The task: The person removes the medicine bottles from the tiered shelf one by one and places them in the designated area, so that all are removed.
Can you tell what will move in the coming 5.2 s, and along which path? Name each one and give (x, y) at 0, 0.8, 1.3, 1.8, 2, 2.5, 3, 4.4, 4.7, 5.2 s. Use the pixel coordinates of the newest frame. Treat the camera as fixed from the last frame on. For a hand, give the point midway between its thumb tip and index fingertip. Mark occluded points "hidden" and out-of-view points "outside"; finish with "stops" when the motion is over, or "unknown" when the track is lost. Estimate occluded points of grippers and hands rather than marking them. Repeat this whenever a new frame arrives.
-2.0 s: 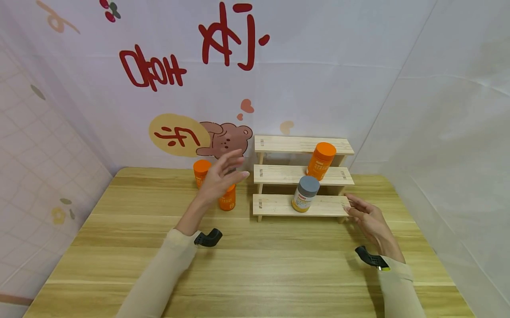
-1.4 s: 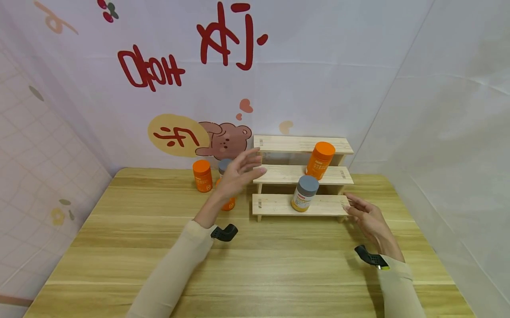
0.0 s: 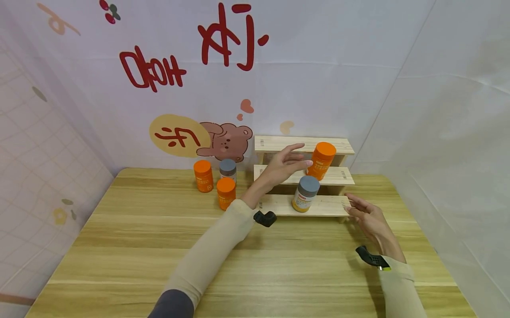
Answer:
orange medicine bottle: (322, 161) (321, 161) (322, 161) (317, 160) (315, 160) (306, 159) (293, 160) (244, 160) (234, 160) (218, 161)
left hand: (307, 153) (324, 155) (325, 155) (321, 154) (318, 153) (309, 153) (296, 154) (243, 155) (233, 155) (216, 156)

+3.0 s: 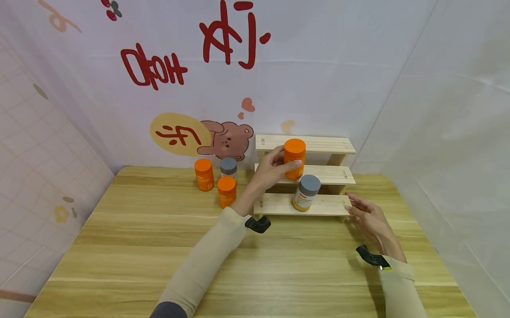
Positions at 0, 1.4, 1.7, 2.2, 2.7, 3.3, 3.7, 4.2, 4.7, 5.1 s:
orange medicine bottle: (294, 159) (245, 158) (235, 159) (219, 160) (202, 166) (196, 176) (197, 183) (199, 192) stops
left hand: (297, 153) (244, 154) (234, 154) (217, 155) (201, 159) (195, 171) (195, 178) (197, 187) (196, 188) (190, 179)

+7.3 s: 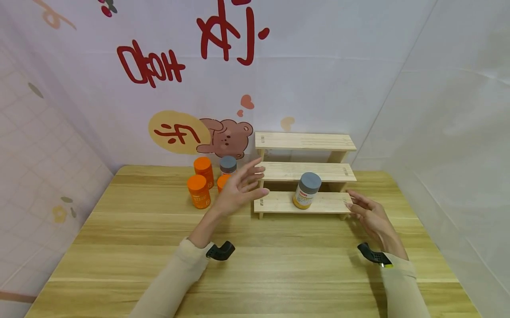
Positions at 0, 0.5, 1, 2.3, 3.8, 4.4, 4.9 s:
white medicine bottle with gray cap: (307, 191) (307, 191) (307, 191) (307, 192) (283, 197) (259, 195) (243, 198)
left hand: (264, 174) (280, 181) (295, 186) (310, 188) (286, 196) (260, 194) (242, 197)

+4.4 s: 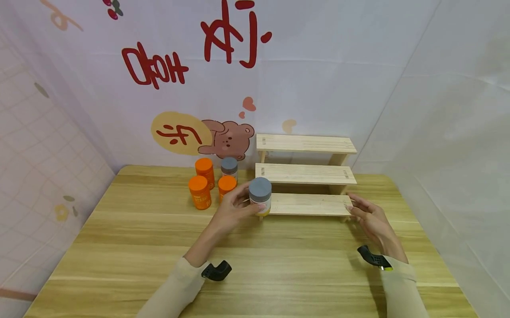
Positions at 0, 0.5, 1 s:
white medicine bottle with gray cap: (260, 196) (244, 199) (230, 203)
left hand: (261, 195) (243, 198) (230, 201)

